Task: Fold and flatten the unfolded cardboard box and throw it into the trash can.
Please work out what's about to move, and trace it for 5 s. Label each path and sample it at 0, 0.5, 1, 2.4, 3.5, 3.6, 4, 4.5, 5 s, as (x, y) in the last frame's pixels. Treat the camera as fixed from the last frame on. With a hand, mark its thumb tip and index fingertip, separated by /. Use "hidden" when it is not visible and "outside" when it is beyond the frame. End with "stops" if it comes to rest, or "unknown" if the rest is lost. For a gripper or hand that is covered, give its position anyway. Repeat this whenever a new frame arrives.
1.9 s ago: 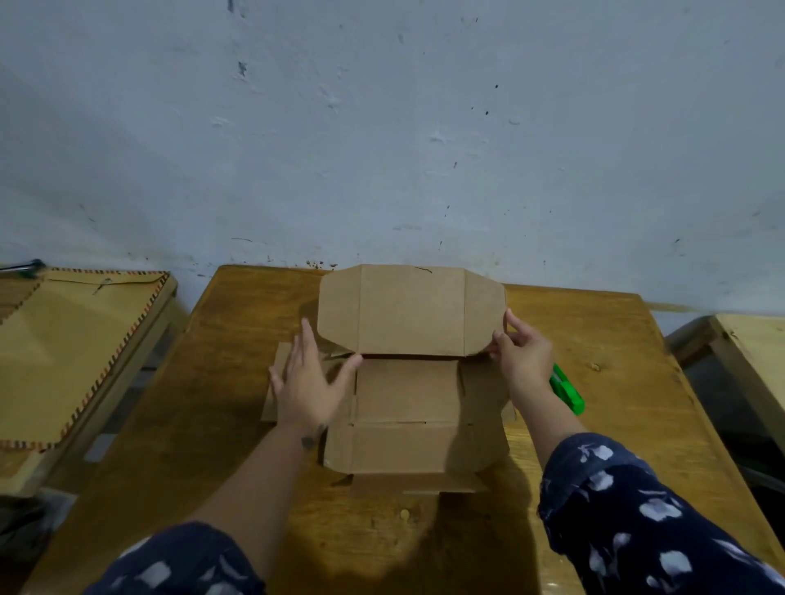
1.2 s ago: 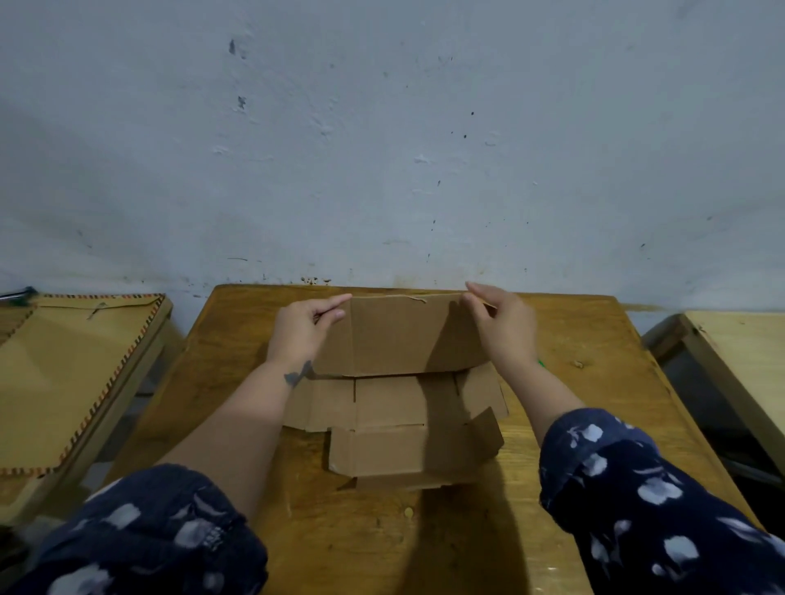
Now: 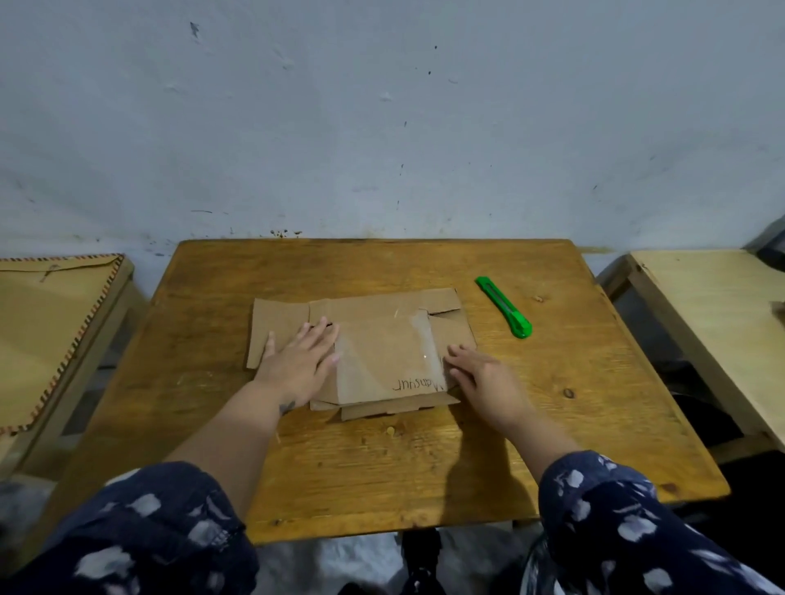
brown cardboard box: (374, 351) (373, 349) (372, 346) (355, 348) (357, 348) (358, 348) (367, 344) (376, 342) (398, 336)
left hand: (337, 350)/(336, 320) (331, 360)/(333, 329) (352, 370)/(333, 329) (350, 367)/(333, 326) (265, 349)/(232, 323) (270, 349)/(236, 325) (286, 332)/(277, 307) (308, 314)/(306, 314) (380, 312)/(344, 284)
right hand: (453, 368)/(446, 347) (441, 388)/(450, 351) (436, 375)/(448, 342) (372, 330)/(392, 301) (415, 307)/(419, 283) (420, 304)/(421, 282) (420, 303)/(421, 280) (416, 306)/(420, 281) (432, 300)/(435, 279)

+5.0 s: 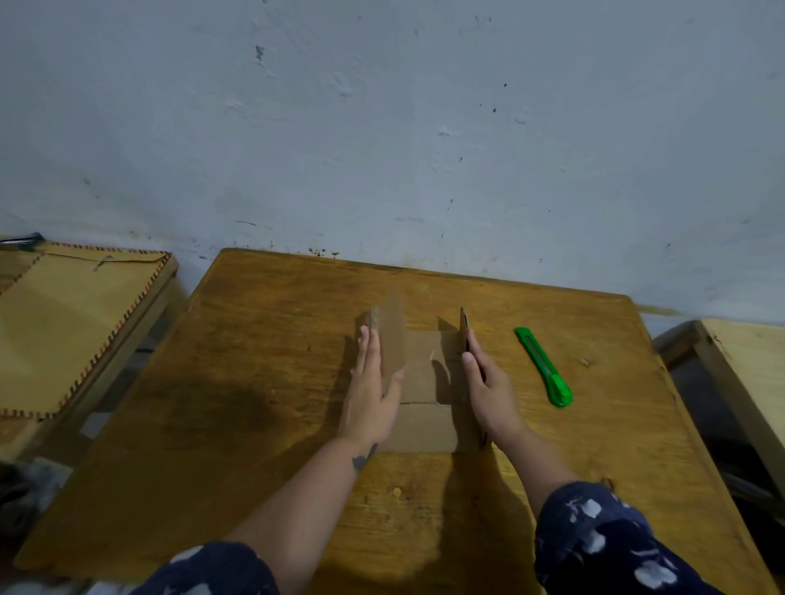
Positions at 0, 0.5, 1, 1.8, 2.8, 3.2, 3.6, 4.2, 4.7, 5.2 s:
brown cardboard box: (421, 386) (418, 387) (419, 385) (416, 382) (417, 381) (420, 407) (554, 503) outside outside outside
left hand: (404, 359)/(371, 322) (382, 350)/(369, 332) (431, 376)/(388, 330) (417, 373)/(407, 339) (412, 369)/(405, 335) (408, 389)/(392, 357) (541, 484)/(530, 422) outside outside outside
right hand: (463, 353)/(470, 328) (421, 406)/(468, 326) (460, 356)/(472, 327) (434, 363)/(439, 334) (441, 363)/(446, 336) (449, 389)/(458, 358) (588, 496)/(621, 451) outside outside outside

